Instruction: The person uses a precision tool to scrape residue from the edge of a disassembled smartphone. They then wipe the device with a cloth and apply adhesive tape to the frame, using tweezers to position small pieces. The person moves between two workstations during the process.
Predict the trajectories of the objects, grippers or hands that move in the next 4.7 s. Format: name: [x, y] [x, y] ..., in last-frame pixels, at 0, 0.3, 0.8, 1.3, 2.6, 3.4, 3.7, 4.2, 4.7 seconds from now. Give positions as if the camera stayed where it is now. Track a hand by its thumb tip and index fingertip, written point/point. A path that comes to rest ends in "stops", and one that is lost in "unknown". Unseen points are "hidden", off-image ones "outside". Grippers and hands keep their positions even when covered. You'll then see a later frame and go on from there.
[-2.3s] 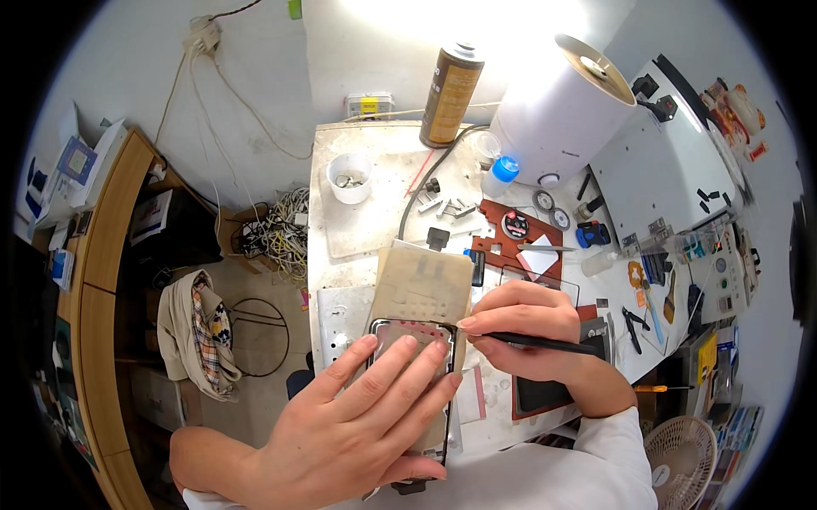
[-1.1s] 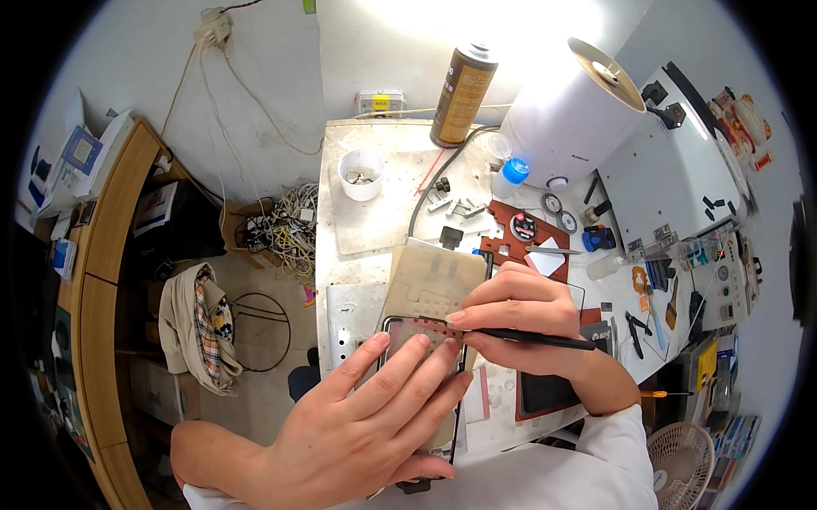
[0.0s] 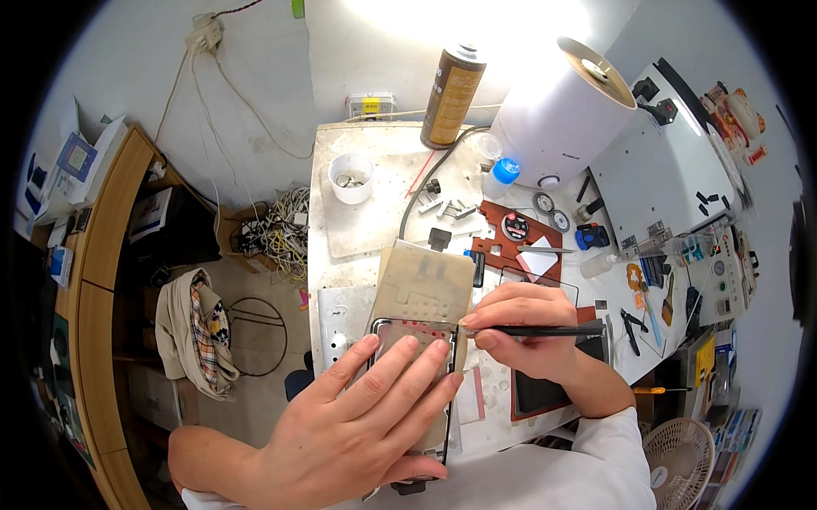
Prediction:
black-handled scraper knife: [531, 330] [527, 330] [526, 333] [524, 333] [520, 337] [517, 343] [518, 338] [509, 335] [518, 342]
right hand: [472, 337]/[465, 322] [466, 339]/[459, 321] [465, 341]/[457, 322] [463, 342]/[454, 323] [459, 350]/[453, 325] [473, 350]/[466, 330] [470, 345]/[463, 328] [463, 347]/[454, 326] [473, 354]/[467, 331]

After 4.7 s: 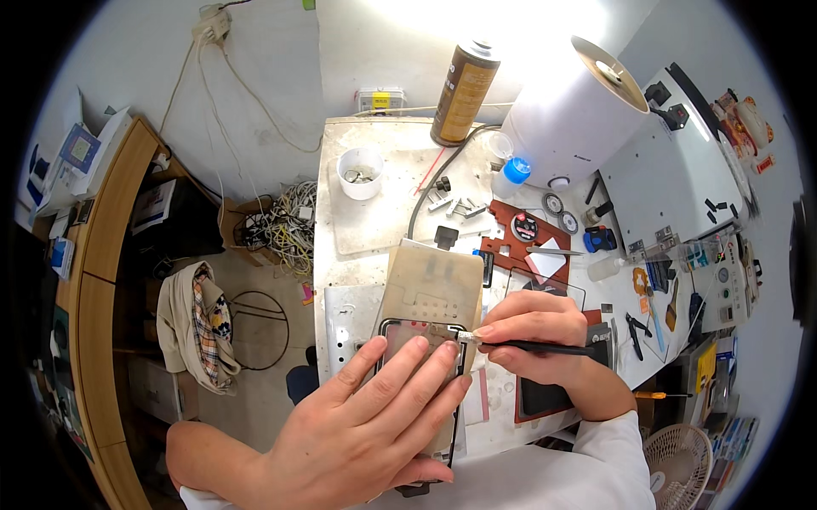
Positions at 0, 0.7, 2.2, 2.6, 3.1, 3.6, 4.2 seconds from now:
right hand: [482, 356]/[477, 333] [478, 346]/[471, 326] [480, 349]/[474, 326] [467, 346]/[461, 322] [478, 345]/[470, 325] [472, 343]/[467, 323] [467, 345]/[461, 325]

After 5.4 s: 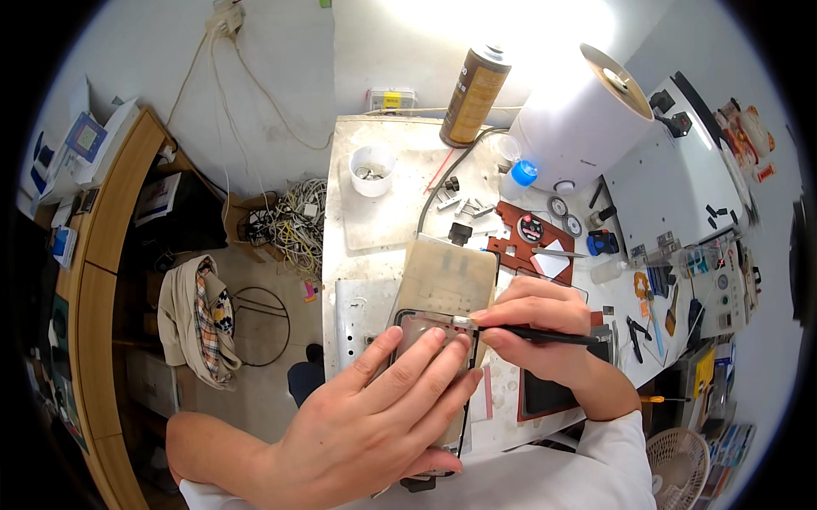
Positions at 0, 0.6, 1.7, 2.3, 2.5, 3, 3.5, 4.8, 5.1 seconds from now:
black-handled scraper knife: [527, 333] [525, 333] [519, 330] [515, 330] [512, 328] [560, 313] [597, 364] [596, 371] [626, 340]
black phone frame: [429, 388] [428, 388] [427, 387] [427, 388] [427, 387] [427, 388] [408, 374] [417, 357] [417, 357]
left hand: [463, 466]/[470, 378] [463, 465]/[471, 376] [459, 464]/[470, 376] [461, 465]/[470, 377] [461, 464]/[472, 376] [458, 462]/[472, 373] [445, 466]/[466, 365] unknown
right hand: [478, 340]/[475, 317] [477, 339]/[473, 317] [469, 335]/[463, 315] [469, 338]/[463, 315] [464, 337]/[459, 312] [501, 312]/[502, 282] [569, 343]/[567, 323] [583, 355]/[594, 342] [624, 328]/[621, 317]

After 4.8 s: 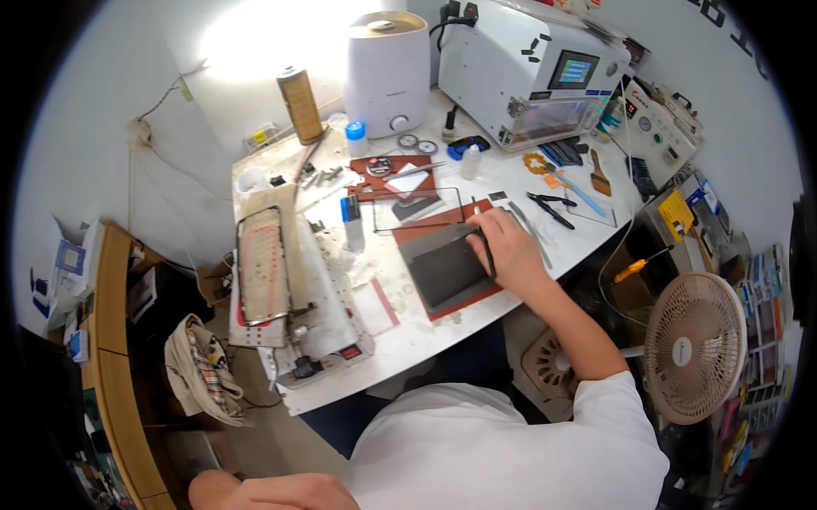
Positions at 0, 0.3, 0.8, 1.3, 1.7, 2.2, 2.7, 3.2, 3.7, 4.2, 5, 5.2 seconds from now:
black-handled scraper knife: [485, 244] [529, 211] [522, 215] stops
clear laminator door: [551, 121] [551, 121] [551, 121] [523, 120] [522, 121] [524, 123] [535, 175] [524, 186] [528, 187] [521, 189] [530, 180] [530, 180]
black mat with phone screen: hidden hidden hidden hidden hidden [520, 119] [520, 119] [520, 119] [520, 119] [546, 123] stops
pink foam pad: hidden hidden hidden hidden hidden [557, 117] [557, 117] [527, 113] stops
left hand: outside outside [476, 376]/[492, 422] [427, 309]/[435, 316] [474, 263]/[480, 250] [472, 271]/[482, 258] [553, 274]/[552, 235] [535, 284]/[524, 261] [533, 282]/[524, 268] [522, 288]/[516, 263] [535, 308]/[542, 281] [543, 321]/[551, 301]
right hand: [473, 238]/[475, 222] [528, 204]/[517, 195] [580, 158]/[576, 141] [576, 121]/[580, 123] [578, 120]/[576, 120] [581, 129]/[580, 129] [610, 171]/[608, 163] [526, 116]/[534, 122] [524, 112]/[526, 115] [554, 125]/[553, 127] [558, 132]/[552, 134] [552, 120]/[542, 127]

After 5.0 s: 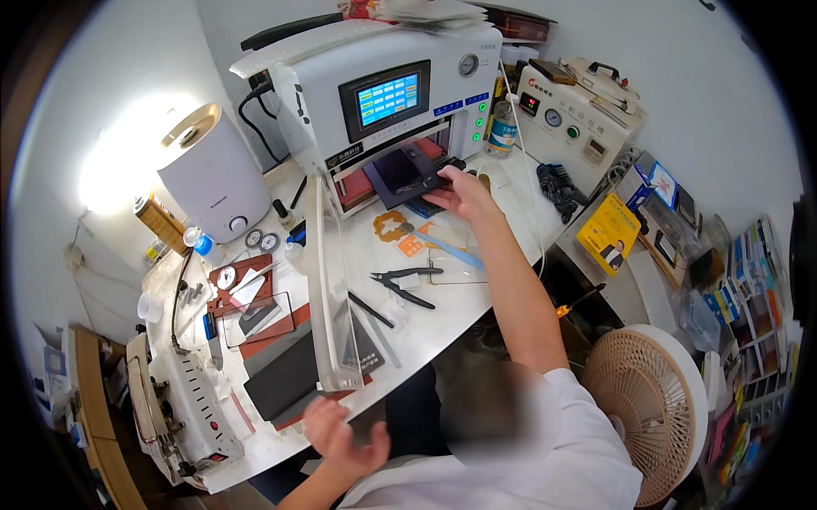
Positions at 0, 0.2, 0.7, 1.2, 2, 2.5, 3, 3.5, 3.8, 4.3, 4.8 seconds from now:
clear laminator door: [332, 287] [332, 287] [332, 287] [400, 262] [428, 208] stops
black mat with phone screen: [403, 173] [406, 172] [411, 183] [547, 262] [276, 389] [284, 383] [297, 381] stops
small clear dropper bottle: [296, 256] [296, 256] [296, 256] [296, 256] [296, 256] [296, 256] [309, 244] [368, 401] [364, 411] [355, 409] [362, 397]
left hand: [374, 418]/[338, 413] [382, 434]/[348, 436] [348, 422]/[305, 405] [421, 383]/[395, 332] [266, 408]/[272, 385] [278, 425]/[273, 417] [300, 412]/[303, 364] [297, 409]/[313, 367] [296, 410]/[317, 366] [287, 407]/[327, 376] [283, 406]/[330, 372]
right hand: [438, 166]/[433, 171] [427, 154]/[419, 166] [426, 181]/[427, 182] [578, 271]/[560, 237] [308, 358]/[307, 331] [326, 317]/[324, 298] [305, 260]/[311, 227] [379, 408]/[364, 386] [381, 416]/[356, 400] [376, 415]/[352, 401] [382, 403]/[358, 385]

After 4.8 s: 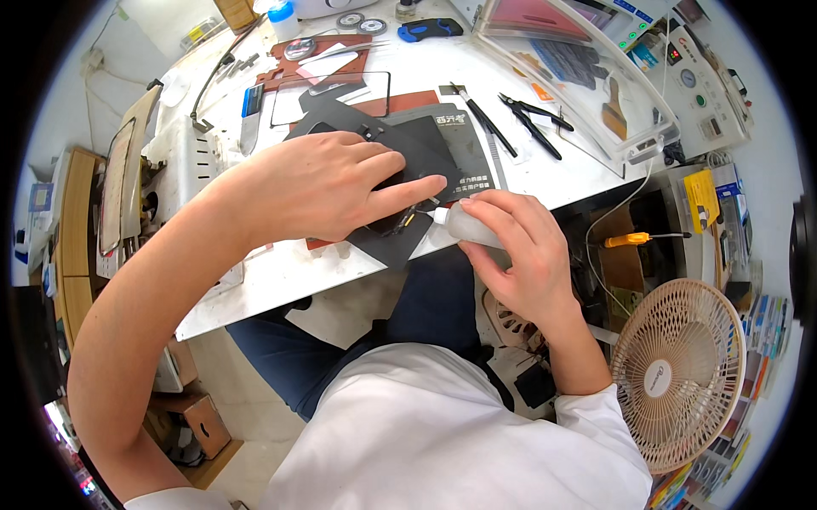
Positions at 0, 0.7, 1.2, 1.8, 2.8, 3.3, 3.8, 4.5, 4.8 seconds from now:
black-handled scraper knife: [484, 119] [484, 119] [484, 119] [484, 119] [484, 119] [493, 110] [481, 102] [487, 96] [487, 96]
black mat with phone screen: [365, 189] [366, 185] [369, 183] [367, 185] [381, 162] [368, 159] stops
small clear dropper bottle: [468, 224] [481, 217] [486, 212] [440, 59] [422, 55] stops
small white wiping cloth: hidden hidden hidden hidden [520, 140] [539, 124] [531, 123] [516, 122] [516, 122]
left hand: [329, 218]/[426, 179] [327, 217]/[428, 178] [329, 218]/[430, 177] [331, 248]/[343, 114] [376, 227]/[367, 115] [350, 236]/[308, 170] [335, 281]/[342, 270] [372, 254]/[372, 227] [438, 272]/[443, 256]
right hand: [474, 245]/[469, 206] [482, 237]/[484, 198] [483, 233]/[488, 189] [429, 72]/[447, 38] [528, 168]/[534, 157] [525, 151]/[526, 140] [495, 128]/[492, 105] [498, 173]/[478, 150] [453, 268]/[448, 230]

